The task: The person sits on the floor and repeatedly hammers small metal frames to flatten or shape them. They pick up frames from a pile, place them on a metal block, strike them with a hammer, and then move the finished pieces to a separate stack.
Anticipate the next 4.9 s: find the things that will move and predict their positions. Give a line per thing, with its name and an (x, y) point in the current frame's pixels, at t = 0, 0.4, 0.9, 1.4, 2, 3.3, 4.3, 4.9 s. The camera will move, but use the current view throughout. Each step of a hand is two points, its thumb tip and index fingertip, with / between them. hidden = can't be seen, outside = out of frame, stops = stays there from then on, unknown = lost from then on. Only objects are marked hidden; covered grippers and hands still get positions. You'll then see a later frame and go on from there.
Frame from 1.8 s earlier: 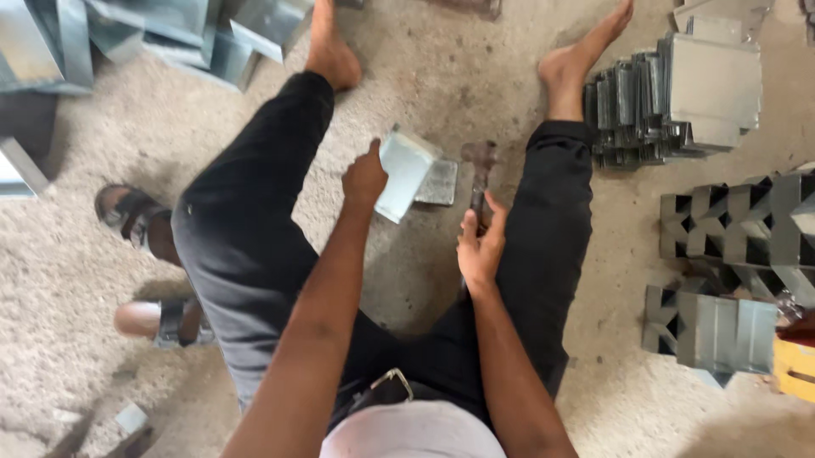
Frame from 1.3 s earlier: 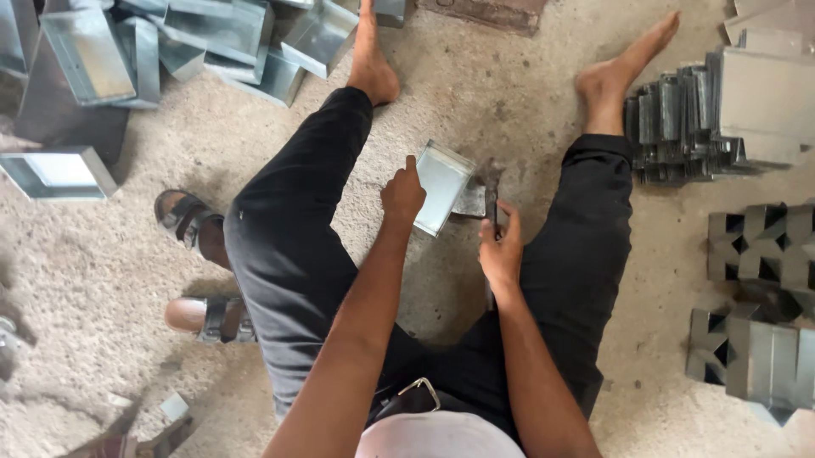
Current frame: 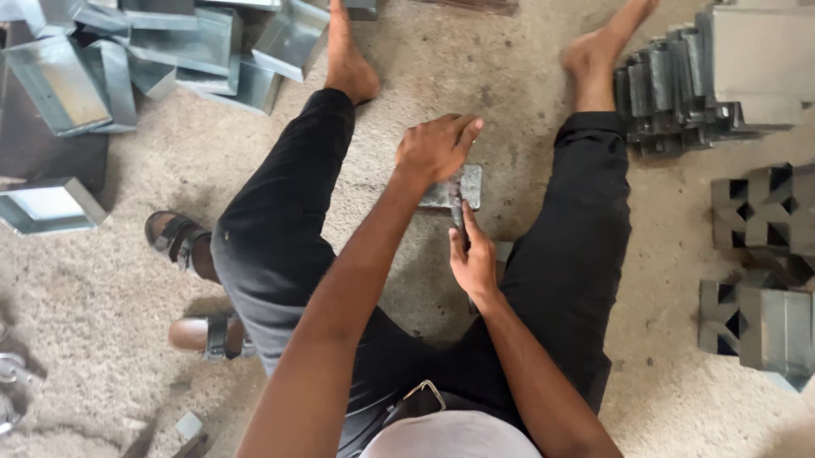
ball-peen hammer: (458, 216) (445, 215) (441, 212) (448, 213) (449, 205) (462, 192) (512, 213) (506, 201)
small sheet-metal frame: (446, 159) (447, 158) (450, 156) (450, 162) (451, 158) (451, 157) (431, 158) (424, 194)
left hand: (481, 120)/(475, 116) (483, 115)/(474, 137) (482, 118)/(472, 136) (484, 126)/(475, 139) (480, 132)/(474, 149) (480, 142)/(482, 132) (404, 183)/(394, 177) (431, 165)/(442, 155)
right hand: (454, 228)/(467, 198) (442, 228)/(447, 201) (439, 226)/(444, 200) (445, 225)/(452, 203) (451, 220)/(457, 201) (464, 211)/(472, 193) (507, 218)/(504, 212) (497, 212)/(511, 192)

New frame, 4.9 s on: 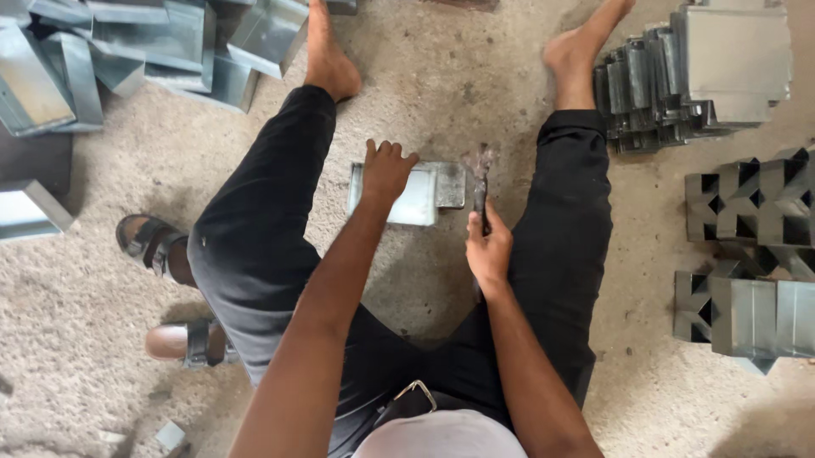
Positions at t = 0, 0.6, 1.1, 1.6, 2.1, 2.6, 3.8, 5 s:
ball-peen hammer: (480, 201) (458, 200) (479, 193) (471, 174) (479, 187) (477, 192) (498, 194) (487, 207)
small sheet-metal frame: (397, 195) (402, 196) (393, 167) (395, 166) (398, 170) (443, 152) (412, 164) (402, 183)
left hand: (404, 166)/(415, 155) (395, 171)/(418, 158) (407, 169)/(414, 144) (413, 157)/(412, 151) (411, 153)/(411, 148) (423, 176)/(416, 154) (417, 158)/(417, 140) (407, 158)/(409, 133)
right hand: (471, 212)/(484, 193) (453, 210)/(464, 183) (474, 204)/(484, 184) (475, 184)/(479, 162) (472, 196)/(475, 174) (471, 238)/(490, 188) (492, 205)/(506, 168) (476, 218)/(490, 192)

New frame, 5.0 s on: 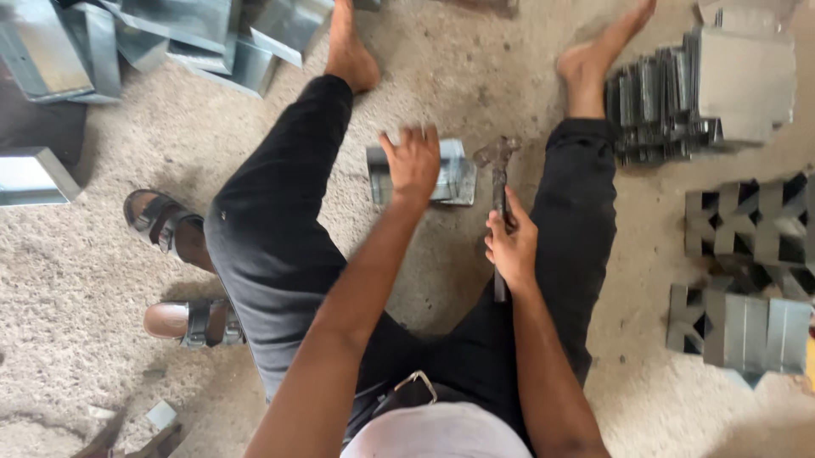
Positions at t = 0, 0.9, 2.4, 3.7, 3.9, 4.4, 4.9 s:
ball-peen hammer: (499, 201) (531, 197) (476, 212) (490, 199) (488, 200) (485, 199) (467, 202)
small sheet-metal frame: (415, 172) (418, 161) (472, 146) (422, 168) (418, 168) (431, 144) (460, 137)
left hand: (422, 147)/(426, 122) (444, 134)/(432, 138) (436, 150)/(444, 153) (393, 180)/(383, 154) (389, 194)/(369, 169) (423, 123)/(423, 92) (480, 137)/(492, 97)
right hand: (488, 211)/(503, 186) (515, 226)/(540, 190) (484, 246)/(495, 211) (481, 210)/(490, 189) (481, 211)/(490, 188) (477, 212)/(504, 186) (461, 208)/(461, 211)

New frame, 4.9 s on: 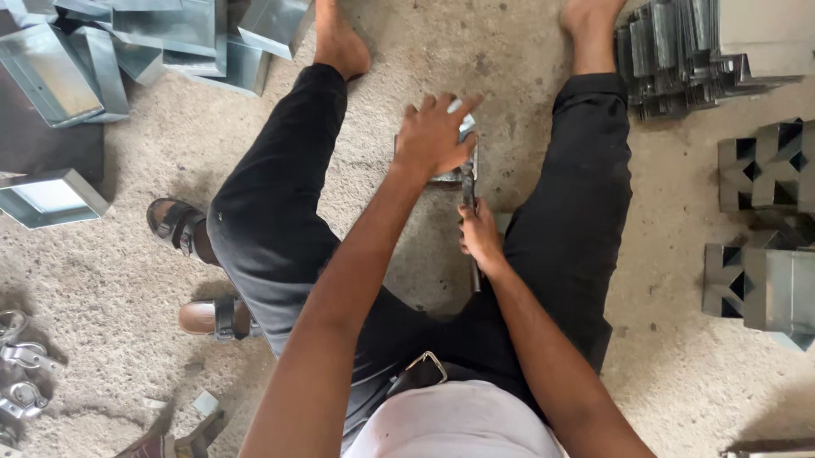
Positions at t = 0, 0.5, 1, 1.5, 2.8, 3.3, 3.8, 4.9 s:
ball-peen hammer: (469, 197) (458, 184) (469, 189) (466, 193) (443, 192) (468, 181) (469, 192) (501, 194)
left hand: (468, 131)/(477, 89) (473, 128)/(485, 125) (470, 132)/(484, 130) (475, 137)/(486, 127) (479, 134)/(486, 130) (474, 127)/(484, 119) (461, 148)/(481, 113) (366, 133)/(363, 123)
right hand: (463, 204)/(464, 206) (458, 192)/(461, 197) (466, 198)/(470, 205) (464, 200)/(464, 206) (442, 199)/(447, 205) (467, 195)/(475, 192) (468, 192)/(466, 216) (679, 238)/(687, 229)

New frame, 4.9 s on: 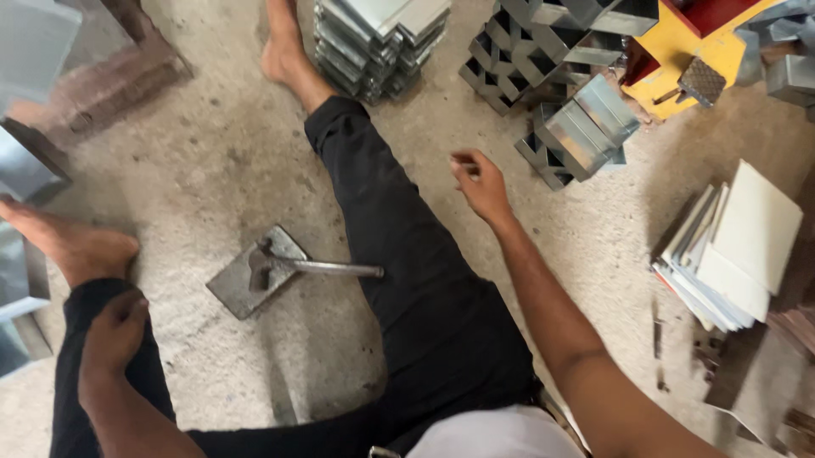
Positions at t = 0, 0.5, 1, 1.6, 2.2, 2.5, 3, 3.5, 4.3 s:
bunch of nested metal frames: (587, 125) (585, 105) (566, 125) (452, 203) (460, 160) stops
bunch of nested metal frames: hidden hidden hidden (576, 131) (555, 161) (488, 177) (453, 190) (464, 262) (464, 262)
bunch of nested metal frames: hidden hidden hidden (534, 117) (534, 117) (534, 117) (534, 117) (547, 117) (514, 195)
left hand: (145, 302)/(136, 292) (138, 310)/(123, 302) (161, 318)/(148, 306) (153, 320)/(143, 308) (165, 322)/(155, 312) (164, 319)/(156, 309) (174, 316)/(162, 305) (173, 317)/(162, 307) (188, 307)/(177, 298)
right hand: (453, 169)/(454, 157) (543, 148)/(576, 89) (536, 170)/(574, 133) (433, 237)/(466, 199) (535, 155)/(542, 168) (495, 195)/(499, 202) (463, 206)/(467, 184) (528, 179)/(562, 129) (494, 231)/(539, 199)

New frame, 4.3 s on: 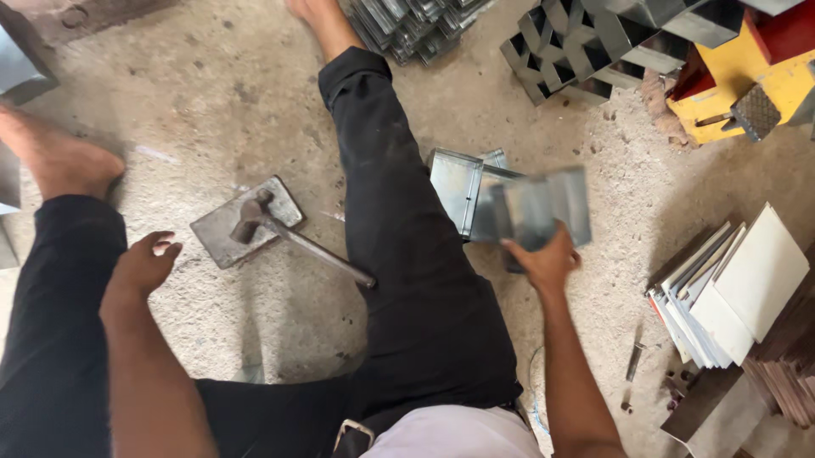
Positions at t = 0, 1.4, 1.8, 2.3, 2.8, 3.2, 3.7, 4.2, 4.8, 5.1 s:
ball-peen hammer: (293, 237) (293, 237) (310, 288) (316, 283) (311, 237) (273, 202) (263, 198) (314, 205) (323, 151) (298, 198)
bunch of nested metal frames: (541, 214) (480, 217) stops
small sheet-metal frame: hidden (209, 208) (202, 226) (232, 237) (251, 235) (253, 233) (250, 231) (256, 225) (216, 211) (215, 217)
left hand: (179, 246)/(170, 234) (203, 201)/(190, 198) (164, 229)/(152, 208) (203, 227)/(208, 196) (231, 211)/(242, 189) (235, 205)/(246, 193) (232, 208)/(243, 196) (232, 202)/(241, 188) (227, 198)/(221, 186) (223, 198)/(218, 191)
right hand: (505, 242)/(557, 221) (217, 263)/(217, 247) (300, 312)/(324, 286) (300, 286)/(300, 288) (297, 249)/(290, 225) (278, 239)/(262, 200) (265, 234)/(240, 194) (305, 225)/(301, 199) (307, 222)/(316, 158) (290, 223)/(282, 185)

